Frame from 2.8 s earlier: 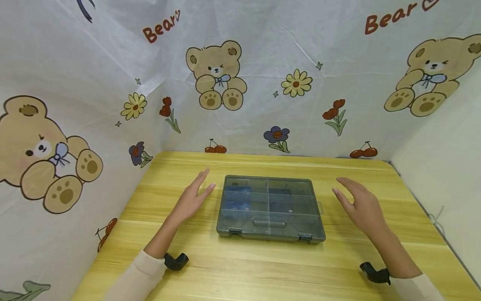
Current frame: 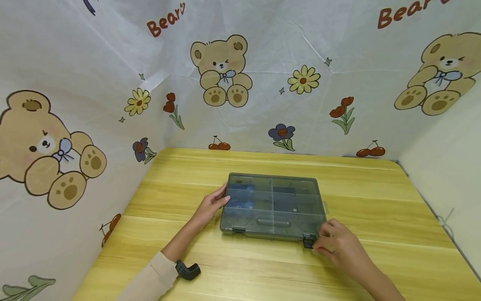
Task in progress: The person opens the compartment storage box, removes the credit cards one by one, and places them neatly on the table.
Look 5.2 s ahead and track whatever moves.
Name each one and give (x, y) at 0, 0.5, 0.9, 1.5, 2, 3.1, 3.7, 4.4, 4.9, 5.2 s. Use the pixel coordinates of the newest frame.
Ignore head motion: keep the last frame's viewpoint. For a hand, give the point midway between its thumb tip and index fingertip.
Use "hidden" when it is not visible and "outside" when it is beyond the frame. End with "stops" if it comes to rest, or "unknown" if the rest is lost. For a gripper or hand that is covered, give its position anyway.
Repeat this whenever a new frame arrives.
right hand: (318, 253) (316, 249) (304, 239) (274, 232) (253, 234) (245, 236) (244, 236) (244, 239) (244, 244) (244, 245)

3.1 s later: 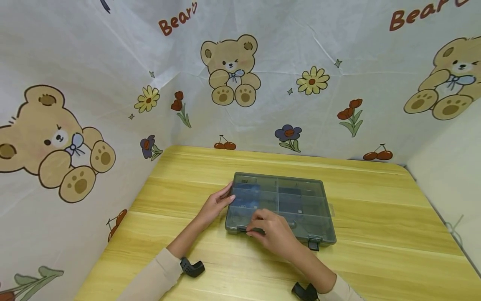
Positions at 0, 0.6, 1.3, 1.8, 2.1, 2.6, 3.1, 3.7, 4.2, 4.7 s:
left hand: (236, 189) (236, 189) (236, 190) (236, 189) (236, 189) (237, 190) (233, 193) (228, 206) (231, 214) (231, 215)
right hand: (250, 236) (249, 235) (249, 238) (249, 244) (249, 244) (250, 245) (277, 235) (333, 223) (336, 228) (334, 231)

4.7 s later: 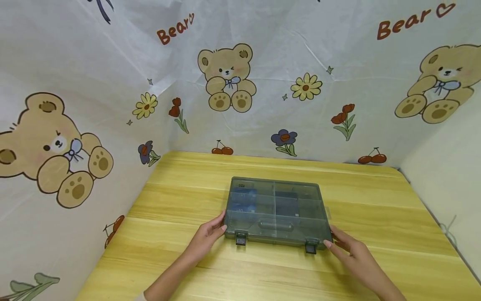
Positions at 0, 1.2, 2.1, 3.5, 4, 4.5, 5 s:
left hand: (229, 219) (224, 206) (228, 190) (234, 159) (235, 161) (236, 166) (237, 172)
right hand: (331, 233) (343, 218) (343, 206) (340, 169) (335, 167) (325, 174) (322, 179)

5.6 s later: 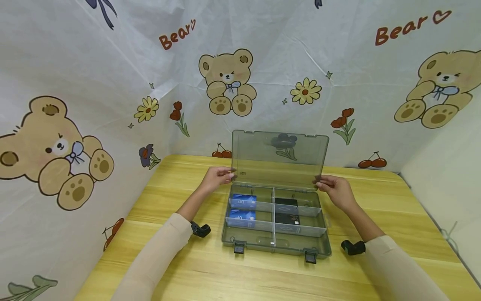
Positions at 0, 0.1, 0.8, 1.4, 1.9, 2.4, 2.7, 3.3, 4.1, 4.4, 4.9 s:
left hand: (237, 173) (237, 173) (233, 178) (233, 182) (233, 184) (231, 183) (228, 182) (225, 194) (227, 206) stops
right hand: (321, 182) (321, 182) (317, 185) (316, 188) (315, 189) (315, 190) (314, 189) (315, 190) (316, 190) (322, 190) (324, 189)

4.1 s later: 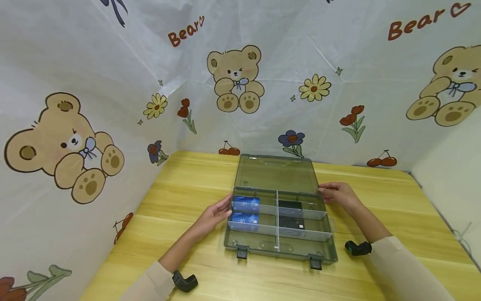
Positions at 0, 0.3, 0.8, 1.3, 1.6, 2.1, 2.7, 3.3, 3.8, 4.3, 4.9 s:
right hand: (323, 188) (330, 188) (332, 187) (324, 192) (318, 195) (314, 195) (312, 194) (310, 194) (308, 197) (305, 199) (301, 198)

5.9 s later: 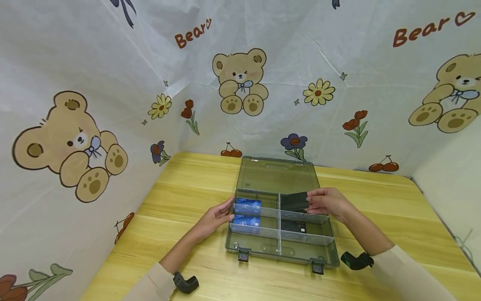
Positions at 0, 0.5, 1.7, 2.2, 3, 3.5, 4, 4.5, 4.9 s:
black credit card: (295, 201) (300, 199) (324, 196) (334, 193) (345, 194) (350, 198) (350, 203) (349, 207) (349, 208)
right hand: (310, 198) (317, 197) (343, 195) (354, 194) (364, 195) (369, 199) (368, 205) (366, 208) (368, 209)

